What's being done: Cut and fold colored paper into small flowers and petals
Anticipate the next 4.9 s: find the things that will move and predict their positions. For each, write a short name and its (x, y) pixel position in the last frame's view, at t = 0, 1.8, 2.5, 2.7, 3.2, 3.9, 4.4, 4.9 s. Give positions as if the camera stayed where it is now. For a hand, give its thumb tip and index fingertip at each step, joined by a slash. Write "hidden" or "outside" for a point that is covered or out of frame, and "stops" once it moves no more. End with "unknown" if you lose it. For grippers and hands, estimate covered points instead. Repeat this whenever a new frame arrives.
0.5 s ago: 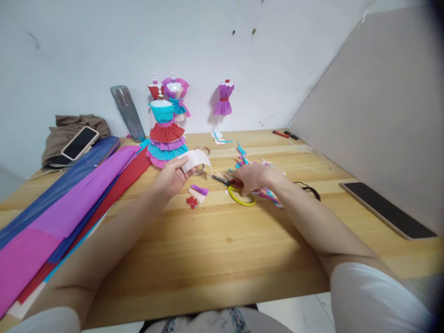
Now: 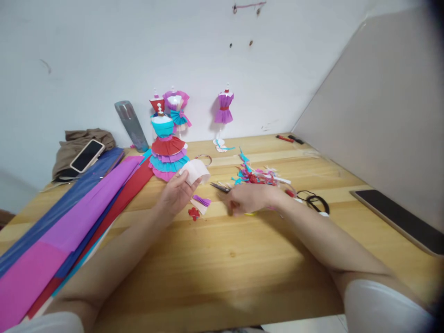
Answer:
scissors with yellow and red handles: (232, 193) hidden (240, 164) (241, 163) (239, 163) (237, 165) stops
pale pink paper piece: (196, 171) (214, 152) (213, 153) (213, 153) (210, 152) (209, 152) (211, 154) (211, 154)
left hand: (187, 171)/(186, 157) (211, 150)/(209, 141) (209, 151)/(207, 142) (210, 151)/(208, 143) (208, 151)/(207, 144) (208, 150)/(206, 145) (212, 152)/(209, 149) (211, 153)/(209, 150)

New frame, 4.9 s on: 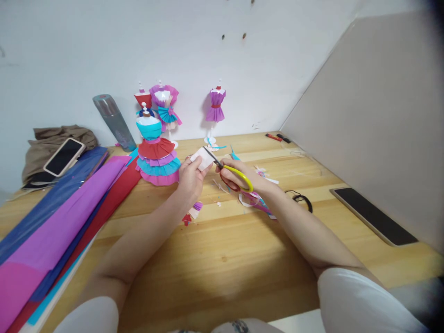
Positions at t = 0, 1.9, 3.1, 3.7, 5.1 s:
scissors with yellow and red handles: (228, 171) (231, 210) stops
pale pink paper piece: (202, 158) (217, 172) (195, 182) (201, 188) (200, 185)
left hand: (202, 157)/(199, 153) (224, 174)/(220, 169) (193, 177)/(191, 179) (199, 183)/(198, 181) (203, 184)/(194, 185)
right hand: (216, 172)/(225, 177) (218, 175)/(218, 168) (198, 178)/(202, 177) (202, 182)/(201, 179) (202, 188)/(204, 183)

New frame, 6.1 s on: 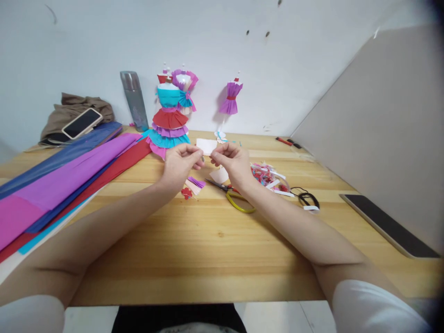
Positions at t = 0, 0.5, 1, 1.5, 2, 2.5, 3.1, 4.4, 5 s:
right hand: (209, 153)/(214, 155) (208, 155)/(213, 153) (208, 156)/(210, 152) (205, 159)/(209, 152) (206, 158)/(210, 160) (206, 156)/(211, 157) (206, 157)/(211, 158) (209, 157)/(205, 154) (209, 158)/(204, 155)

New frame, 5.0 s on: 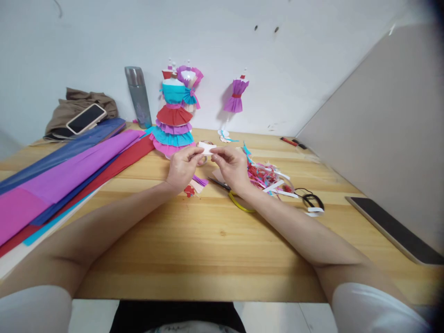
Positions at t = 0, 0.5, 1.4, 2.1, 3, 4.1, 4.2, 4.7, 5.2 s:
pale pink paper piece: (207, 149) (206, 152) (207, 151) (207, 153) (205, 154) (204, 160) (205, 160) (204, 159) (208, 160)
right hand: (212, 155)/(208, 153) (212, 156)/(210, 157) (211, 156)/(214, 156) (210, 157)/(214, 158) (210, 158)/(207, 157) (210, 160)/(209, 161) (210, 159)/(209, 160) (210, 160)/(208, 161) (206, 162)/(207, 161)

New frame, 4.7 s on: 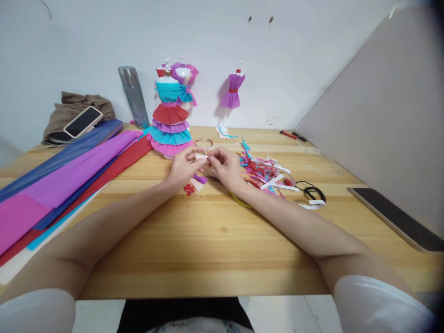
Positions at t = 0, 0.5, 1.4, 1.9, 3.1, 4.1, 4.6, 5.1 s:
left hand: (211, 160)/(204, 152) (209, 157)/(203, 158) (206, 156)/(202, 154) (206, 155)/(200, 155) (198, 158)/(203, 158) (206, 164)/(209, 157) (205, 162)/(205, 164) unknown

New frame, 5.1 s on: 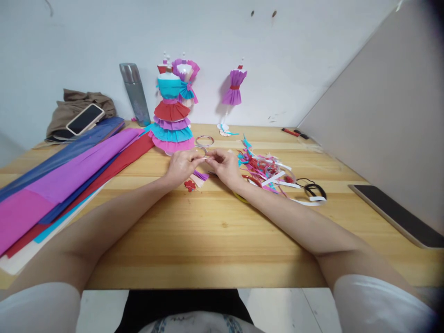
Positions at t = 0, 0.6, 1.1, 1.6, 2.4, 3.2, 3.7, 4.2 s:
pale pink paper piece: (204, 158) (205, 159) (205, 159) (203, 160) (203, 158) (197, 169) (198, 175) (198, 175)
pale pink paper offcut: (218, 168) (218, 168) (218, 168) (218, 168) (218, 168) (218, 168) (218, 168) (221, 159)
right hand: (207, 159)/(206, 160) (206, 159)/(206, 162) (203, 161)/(203, 157) (204, 161)/(206, 164) (206, 160)/(205, 162) (202, 170)/(207, 173) (223, 156)/(220, 160) (226, 154)/(226, 154)

